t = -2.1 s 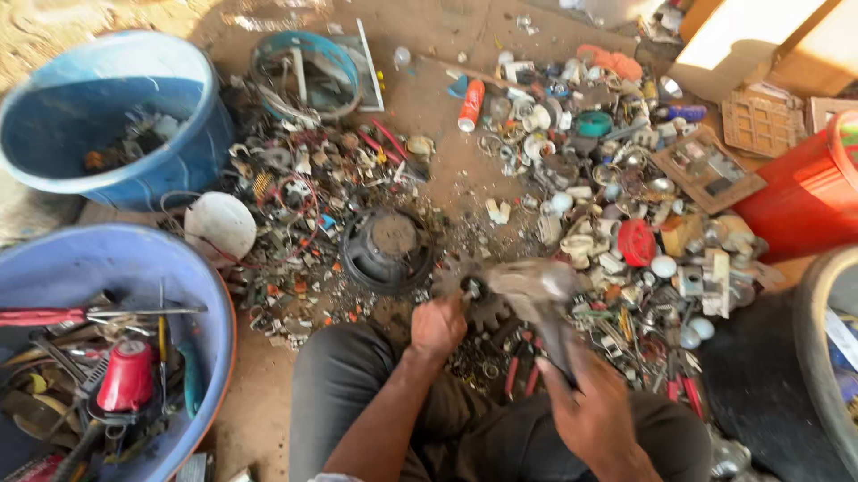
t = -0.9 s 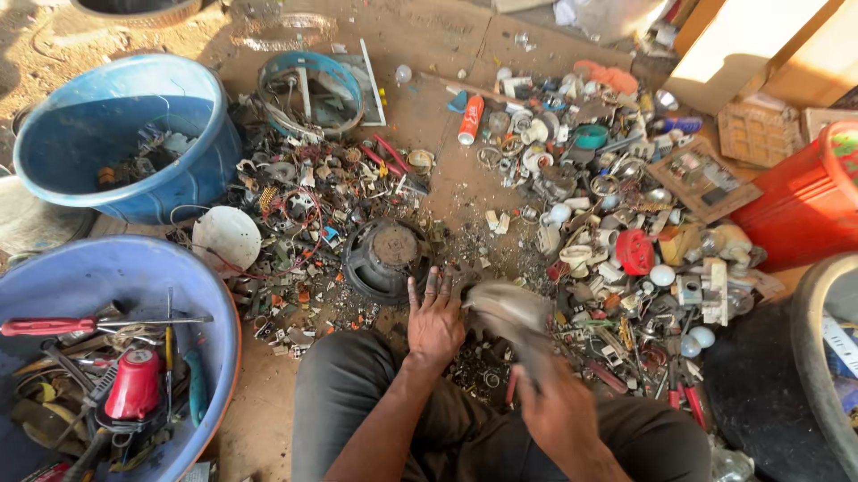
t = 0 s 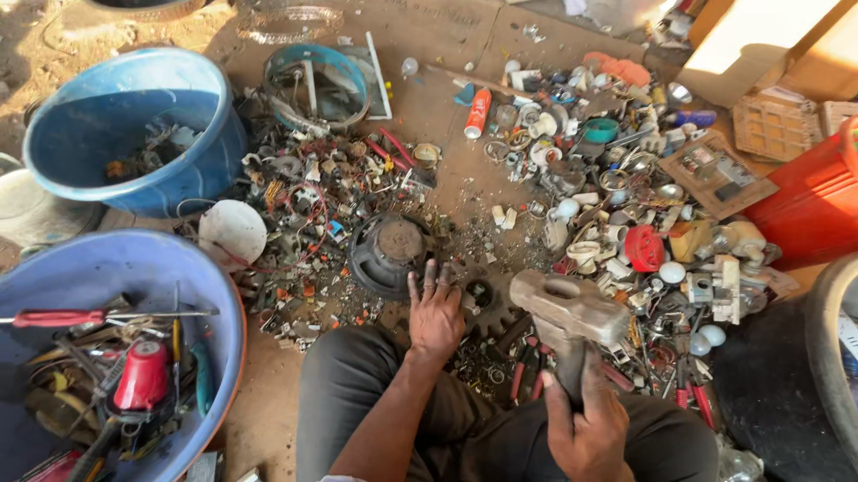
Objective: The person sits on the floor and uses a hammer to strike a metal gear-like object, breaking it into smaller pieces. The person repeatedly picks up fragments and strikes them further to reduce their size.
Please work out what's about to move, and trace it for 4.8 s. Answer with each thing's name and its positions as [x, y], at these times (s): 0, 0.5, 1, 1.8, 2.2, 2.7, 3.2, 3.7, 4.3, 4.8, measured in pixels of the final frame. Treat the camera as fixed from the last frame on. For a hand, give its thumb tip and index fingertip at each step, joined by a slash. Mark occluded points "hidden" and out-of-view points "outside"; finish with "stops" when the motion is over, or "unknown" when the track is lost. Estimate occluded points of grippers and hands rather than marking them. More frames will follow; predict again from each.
steel sledge hammer: [570, 325] [514, 343] [518, 346] [523, 353] [518, 354] [519, 354] [508, 387] stops
short metal chisel: hidden hidden hidden hidden hidden [454, 237] [507, 343] [510, 355] [524, 359] [514, 353]
small metal fitting: [477, 293] hidden hidden hidden hidden [475, 238] [533, 352] [530, 352] [537, 359] [530, 355]
left hand: [451, 307]/[453, 295] [439, 291]/[441, 286] [440, 271]/[437, 263] [442, 273]/[443, 267] [442, 274]/[456, 257] [457, 232]/[452, 231] [506, 350]/[502, 343] [513, 367]/[504, 354] [524, 378]/[514, 373] [511, 365]/[501, 359]
right hand: [544, 381]/[575, 347] [517, 388]/[519, 378] [504, 397]/[525, 367] [502, 397]/[524, 366] [499, 401]/[523, 372] [497, 389]/[521, 368] [528, 366]/[532, 347] [527, 365]/[532, 348] [532, 369]/[541, 358] [524, 365]/[533, 352]

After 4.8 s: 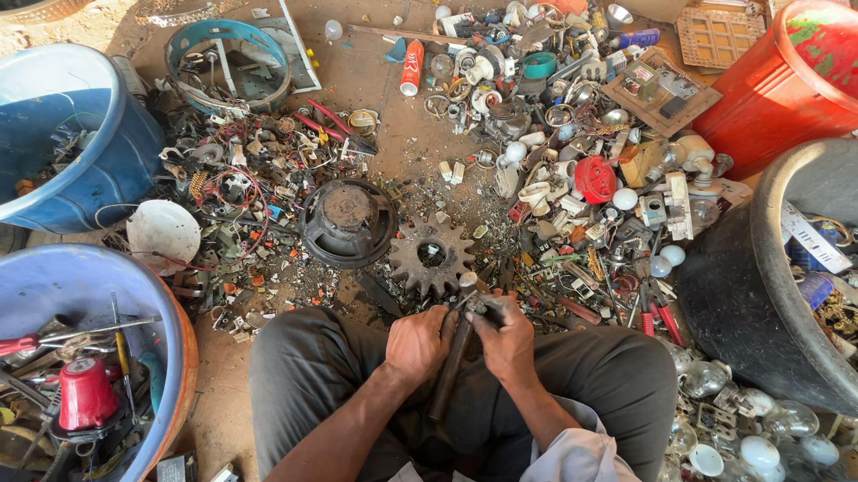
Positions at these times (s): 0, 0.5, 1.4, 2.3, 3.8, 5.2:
short metal chisel: [456, 305] [452, 303] [456, 310] hidden hidden [403, 278]
small metal fitting: [475, 305] [472, 303] [470, 305] hidden hidden [403, 274]
dark flat metal bar: [379, 295] [379, 295] [379, 295] [379, 295] [417, 325] hidden
left hand: [453, 317]/[445, 314] [452, 311]/[449, 300] [460, 316]/[444, 329] [409, 275]/[408, 278] [403, 277]/[404, 276] [399, 288]/[405, 277]
right hand: [470, 315]/[477, 302] [477, 309]/[470, 298] [468, 316]/[473, 298] [446, 317]/[454, 302] [421, 325]/[423, 316] [394, 272]/[394, 253]

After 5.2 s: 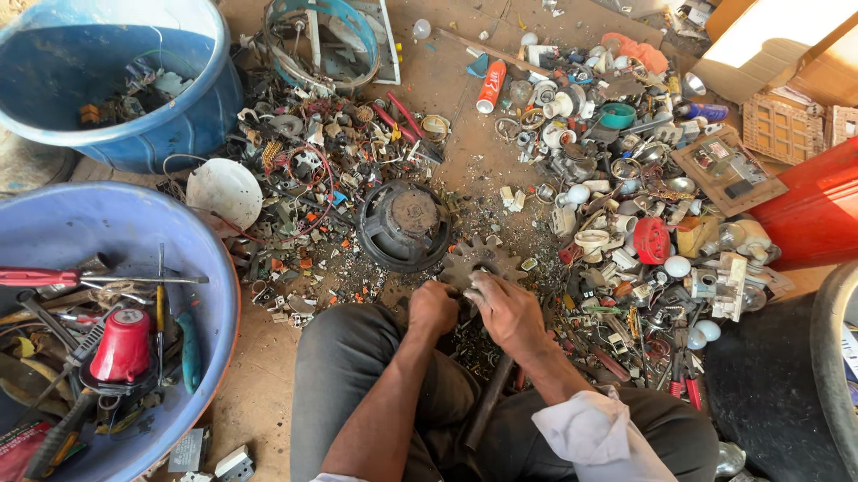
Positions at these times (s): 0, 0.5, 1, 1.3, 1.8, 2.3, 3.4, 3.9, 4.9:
steel sledge hammer: [504, 368] [504, 368] [530, 352] [577, 308] [551, 276] [547, 270] [640, 274] [569, 290] [516, 345]
short metal chisel: [453, 292] [460, 279] [463, 283] [470, 283] [468, 286] [468, 281] [474, 284] [434, 265] [376, 233]
small metal fitting: [472, 295] [487, 281] [487, 281] [487, 281] [487, 281] [487, 281] [487, 281] [487, 281] [488, 304]
dark flat metal bar: hidden [547, 315] [526, 317] [516, 317] stops
left hand: [449, 302]/[454, 292] [469, 287]/[459, 288] [470, 290]/[458, 293] [474, 293]/[463, 298] [473, 293]/[461, 299] [471, 290]/[461, 294] [472, 297]/[462, 301] [450, 271]/[438, 284] [399, 237]/[392, 228]
right hand: [469, 292]/[475, 275] [536, 315]/[543, 302] [516, 346]/[514, 346] [550, 369]/[574, 333] [553, 348]/[579, 289] [552, 345]/[574, 286] [603, 333]/[648, 288] [565, 352]/[573, 306] [442, 330]/[446, 330]

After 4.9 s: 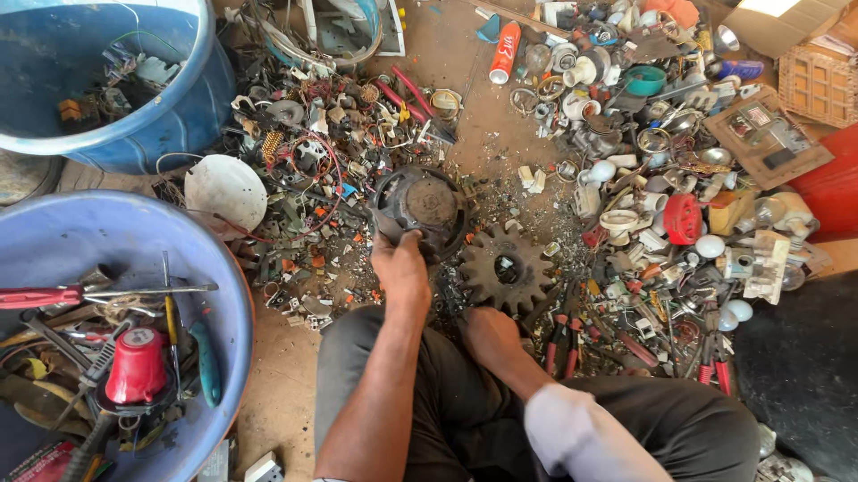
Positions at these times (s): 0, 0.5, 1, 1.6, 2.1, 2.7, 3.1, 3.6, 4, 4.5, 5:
steel sledge hammer: [545, 342] [522, 362] stops
short metal chisel: [391, 228] [399, 226] [437, 241] [457, 236] [475, 238] [525, 293] [512, 278] [512, 273] [502, 261] [474, 258] [451, 228]
small metal fitting: [513, 300] [514, 312] outside hidden hidden hidden hidden hidden hidden hidden hidden
small metal fitting: hidden hidden hidden hidden [683, 289] [554, 317] [540, 310] [537, 299] [516, 263] stops
left hand: [416, 231]/[408, 222] [422, 229]/[411, 213] [457, 250]/[453, 245] [472, 251]/[451, 248] [490, 251]/[473, 246] [548, 317]/[548, 299] [529, 304]/[526, 293] [527, 297]/[524, 282] [506, 279]/[500, 263] [486, 269]/[469, 266] [463, 241]/[466, 230]
right hand: [463, 324]/[467, 324] [518, 333]/[528, 326] outside [675, 292]/[679, 293] [670, 294]/[685, 280] [554, 335]/[566, 296] [536, 322]/[547, 301] [536, 310]/[546, 290] [524, 328]/[535, 316] [509, 366]/[527, 334] [511, 377]/[524, 338]

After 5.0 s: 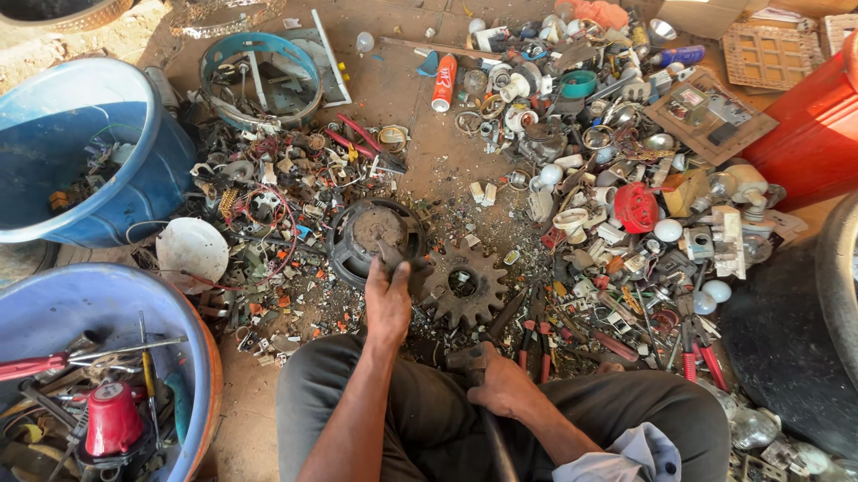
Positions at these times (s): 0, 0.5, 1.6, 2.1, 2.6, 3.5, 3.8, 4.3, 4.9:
steel sledge hammer: [476, 378] [476, 376] [477, 376] [478, 376] [526, 261] [494, 262] [535, 246] [602, 242] [537, 265]
short metal chisel: [390, 257] [429, 259] [435, 264] [439, 270] [441, 275] [434, 275] [442, 277] [450, 278] [451, 283]
left hand: [403, 268]/[405, 257] [440, 268]/[435, 256] [441, 278]/[438, 264] [443, 280]/[438, 276] [445, 285]/[440, 270] [440, 295]/[435, 292] [440, 290]/[437, 288] [446, 291]/[441, 288] [445, 298]/[445, 285]
right hand: [473, 397]/[487, 355] [473, 398]/[479, 356] [472, 383]/[484, 349] [473, 399]/[473, 393] [537, 336]/[559, 272] [515, 328]/[512, 268] [537, 319]/[558, 260] [569, 319]/[609, 259] [544, 330]/[558, 279]

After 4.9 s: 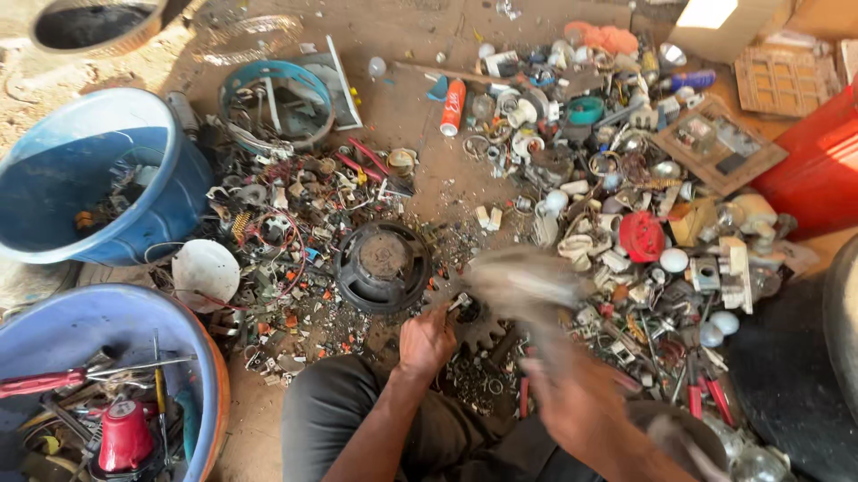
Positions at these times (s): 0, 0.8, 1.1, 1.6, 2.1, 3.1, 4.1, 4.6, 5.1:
steel sledge hammer: [532, 297] [536, 290] [542, 319] [520, 315] stops
short metal chisel: [453, 305] [420, 284] [401, 281] [424, 276] [425, 278] [441, 284] [428, 275] [427, 278] [435, 285]
left hand: [447, 320]/[447, 307] [432, 298]/[432, 296] [416, 281]/[420, 280] [430, 262]/[431, 279] [448, 268]/[443, 293] [463, 278]/[446, 300] [443, 268]/[439, 293] [446, 272]/[439, 294] [451, 276]/[441, 301]
right hand: [538, 362]/[552, 312] [543, 352]/[558, 302] [536, 354]/[537, 339] [520, 346]/[528, 324] [518, 344]/[522, 328] [519, 344]/[527, 323] [518, 347]/[521, 329] [515, 345]/[514, 334] [517, 348]/[520, 329]

